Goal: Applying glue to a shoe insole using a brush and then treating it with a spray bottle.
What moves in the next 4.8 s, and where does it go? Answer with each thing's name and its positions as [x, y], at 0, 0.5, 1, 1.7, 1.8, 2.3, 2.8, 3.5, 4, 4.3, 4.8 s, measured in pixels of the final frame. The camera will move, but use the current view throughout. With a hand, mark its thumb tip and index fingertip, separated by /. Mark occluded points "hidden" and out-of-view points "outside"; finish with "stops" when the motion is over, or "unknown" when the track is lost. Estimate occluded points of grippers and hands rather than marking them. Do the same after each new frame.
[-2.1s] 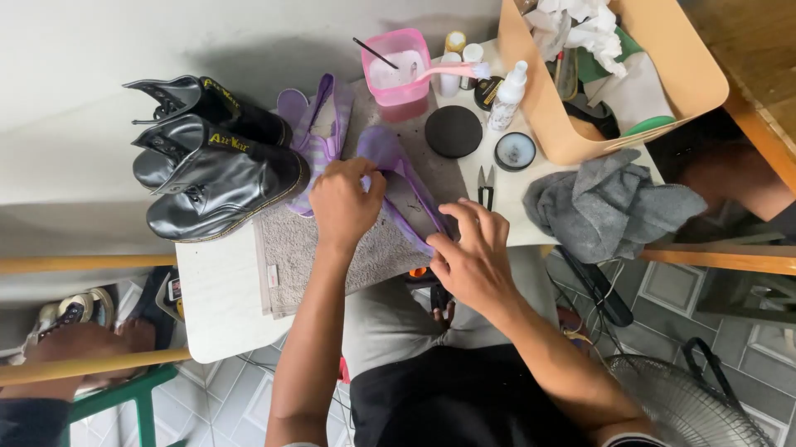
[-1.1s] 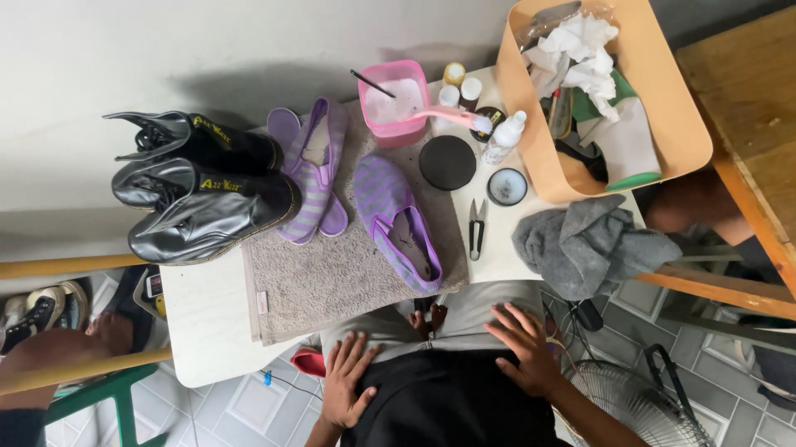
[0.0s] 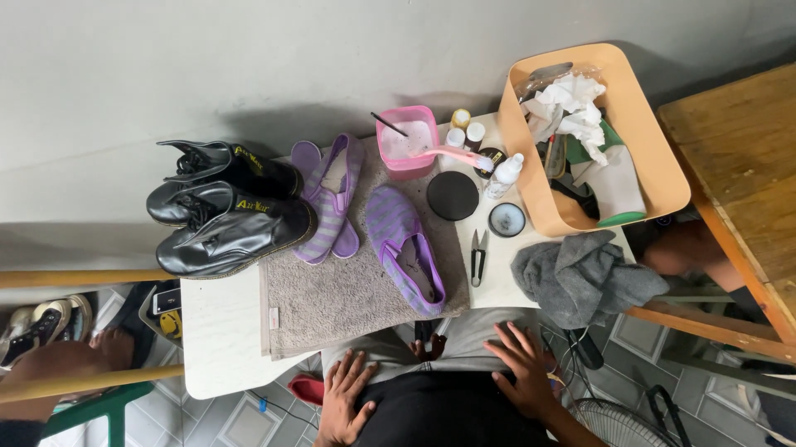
purple striped slip-on shoe: [403, 250] [403, 250] [403, 250] [403, 250] [403, 250] [403, 250] [403, 250] [401, 248] [342, 258] [317, 267] [321, 275]
purple insole: [343, 241] [343, 241] [343, 241] [330, 231] [327, 229] [315, 220] [435, 280] [527, 285] [466, 290] [423, 266] [397, 252]
left hand: [375, 404]/[377, 365] [376, 407]/[376, 368] [378, 407]/[379, 366] [355, 253]/[343, 248] [351, 250]/[344, 255] [313, 227]/[317, 224] [414, 370]/[408, 362] [398, 273]/[380, 257] [301, 270]/[294, 259] [276, 279]/[269, 270] [427, 322]/[406, 283]
right hand: [491, 372]/[483, 343] [495, 383]/[486, 358] [497, 385]/[487, 359] [497, 388]/[487, 360] [497, 389]/[489, 360] [497, 388]/[487, 361] [495, 384]/[481, 365] [510, 333]/[521, 348] [479, 337]/[491, 346] [430, 300]/[435, 279] [436, 249]/[440, 238]

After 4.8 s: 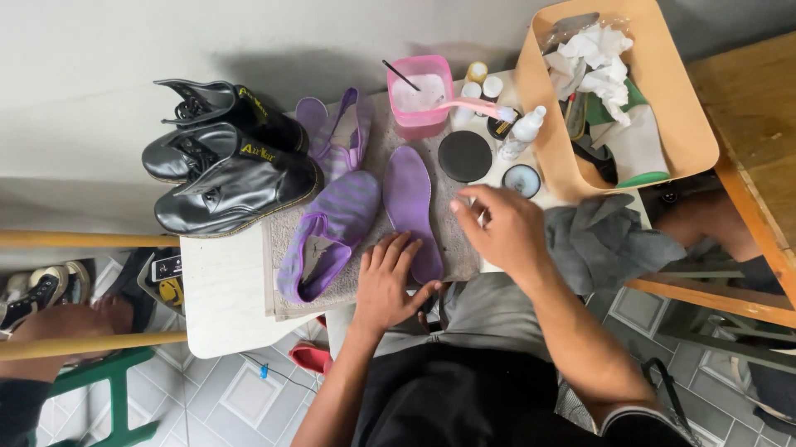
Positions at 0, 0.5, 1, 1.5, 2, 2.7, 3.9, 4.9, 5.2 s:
purple insole: [410, 211] [410, 209] [415, 206] [416, 213] [412, 236] [415, 233] [411, 227] stops
clear toothbrush with white bristles: hidden hidden [434, 101] [451, 100] [442, 235] [438, 238] [436, 232] [427, 220] [427, 220]
white spray bottle: [522, 133] [522, 133] [522, 133] [522, 133] [522, 133] [522, 133] [522, 133] [503, 268] [539, 277]
left hand: [441, 283]/[420, 242] [435, 281]/[422, 254] [416, 276]/[417, 268] [435, 279]/[407, 240] [382, 297]/[389, 266] [402, 278]/[397, 261] [399, 272]/[391, 264] stops
right hand: [454, 205]/[459, 193] [454, 102]/[445, 111] [459, 90]/[458, 89] [493, 107]/[492, 107] [467, 246]/[463, 238] [462, 253]/[455, 246] [458, 243]/[467, 240] [484, 279]/[539, 222] [536, 275]/[601, 218]

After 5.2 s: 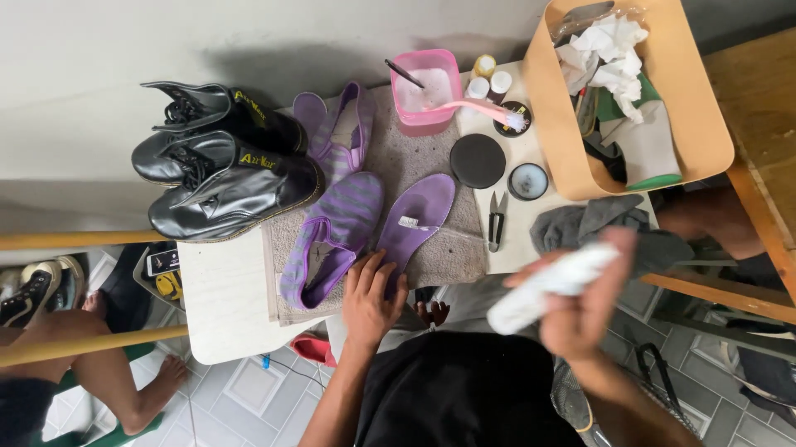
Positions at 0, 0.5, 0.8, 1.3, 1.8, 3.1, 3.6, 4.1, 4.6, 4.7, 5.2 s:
white spray bottle: [551, 287] [454, 215] [459, 207] [479, 202] [485, 203] [439, 274] [459, 248] [494, 213] [559, 144] [551, 137] [536, 153]
left hand: [403, 274]/[395, 265] [403, 274]/[395, 265] [403, 274]/[395, 266] [403, 274]/[396, 266] [403, 275]/[396, 266] [382, 347]/[372, 337] [344, 370]/[335, 362] [288, 409]/[267, 402] [252, 428]/[200, 406] [268, 423]/[233, 414] [320, 381]/[304, 370]
right hand: [549, 288]/[618, 230] [459, 224]/[429, 189] [464, 216]/[440, 185] [479, 204]/[460, 176] [484, 201]/[468, 178] [441, 272]/[419, 259] [460, 249]/[445, 229] [491, 218]/[486, 192] [545, 153]/[572, 114] [537, 148]/[556, 118] [524, 150]/[578, 97]

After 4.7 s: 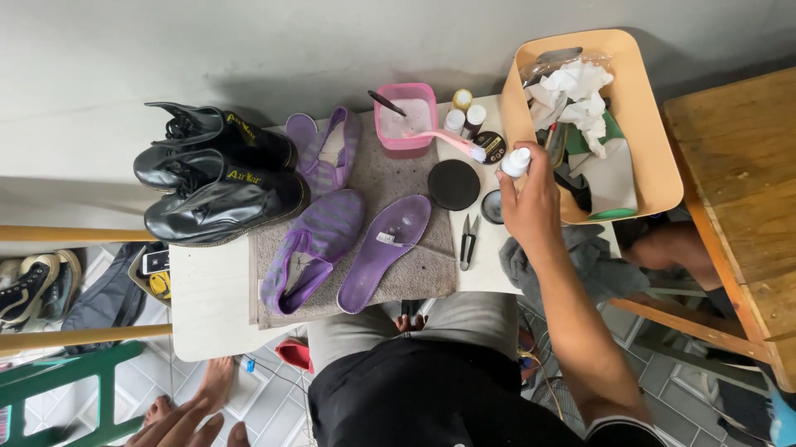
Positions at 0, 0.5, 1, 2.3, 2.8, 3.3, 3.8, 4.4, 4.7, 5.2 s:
clear toothbrush with white bristles: [417, 247] [417, 247] [417, 247] [417, 247] [425, 223] [417, 231] [409, 240] [412, 261] [409, 252] [390, 275]
white spray bottle: [515, 165] [499, 179] [473, 202] [503, 165] stops
left hand: [239, 420]/[206, 409] [288, 380]/[273, 368] [348, 323]/[343, 306] [371, 301]/[348, 272] [376, 289]/[354, 266] [376, 292]/[350, 267] [375, 295]/[353, 271] [375, 293]/[354, 271] [375, 293]/[354, 270] [375, 293]/[347, 267]
right hand: [502, 174]/[518, 149] [489, 175]/[535, 131] [453, 227]/[474, 194] [508, 159]/[524, 143] [445, 237]/[448, 233] [444, 132]/[433, 138] [434, 249]/[428, 242] [436, 267]/[432, 259] [429, 262]/[423, 253] [420, 272]/[407, 263]

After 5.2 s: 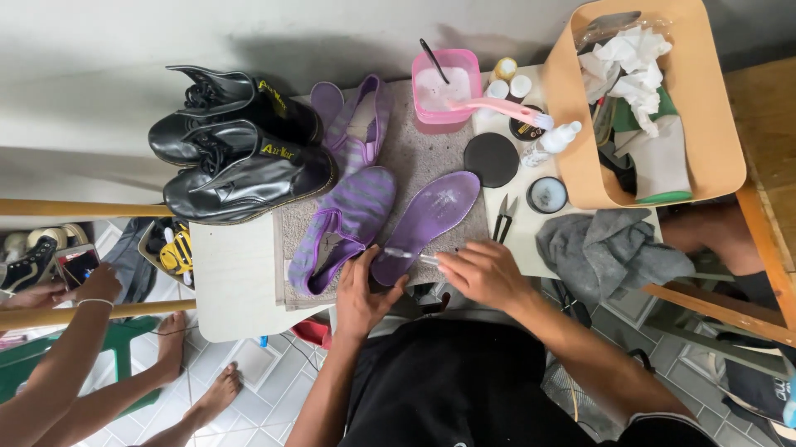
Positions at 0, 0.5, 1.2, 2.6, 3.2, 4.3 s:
clear toothbrush with white bristles: [422, 258] [413, 274] [408, 281] [471, 211] [476, 132] [453, 213]
right hand: [451, 255]/[438, 246] [436, 280]/[431, 270] [429, 286]/[422, 274] [480, 237]/[478, 227] [506, 166]/[504, 155] [474, 222]/[471, 214]

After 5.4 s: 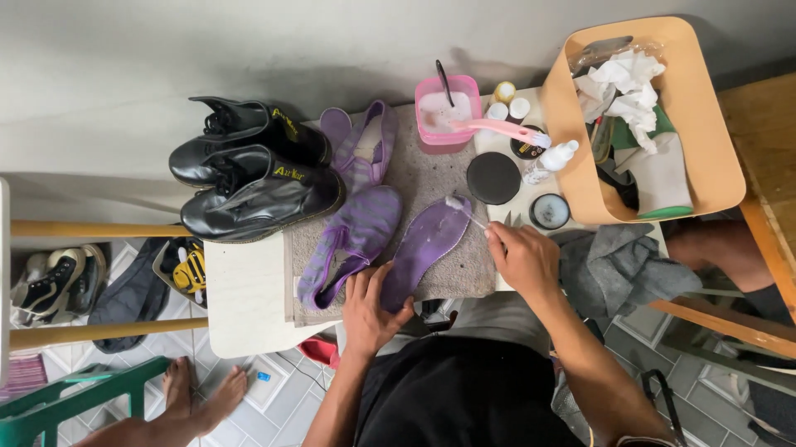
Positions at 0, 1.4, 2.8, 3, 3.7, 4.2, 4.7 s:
clear toothbrush with white bristles: [474, 219] [476, 256] [437, 276] [450, 260] [437, 272] [460, 120] [462, 113]
right hand: [480, 245]/[478, 236] [497, 266]/[492, 260] [463, 279]/[461, 275] [463, 279]/[463, 273] [453, 274]/[450, 269] [471, 120]/[488, 132] [481, 115]/[493, 124]

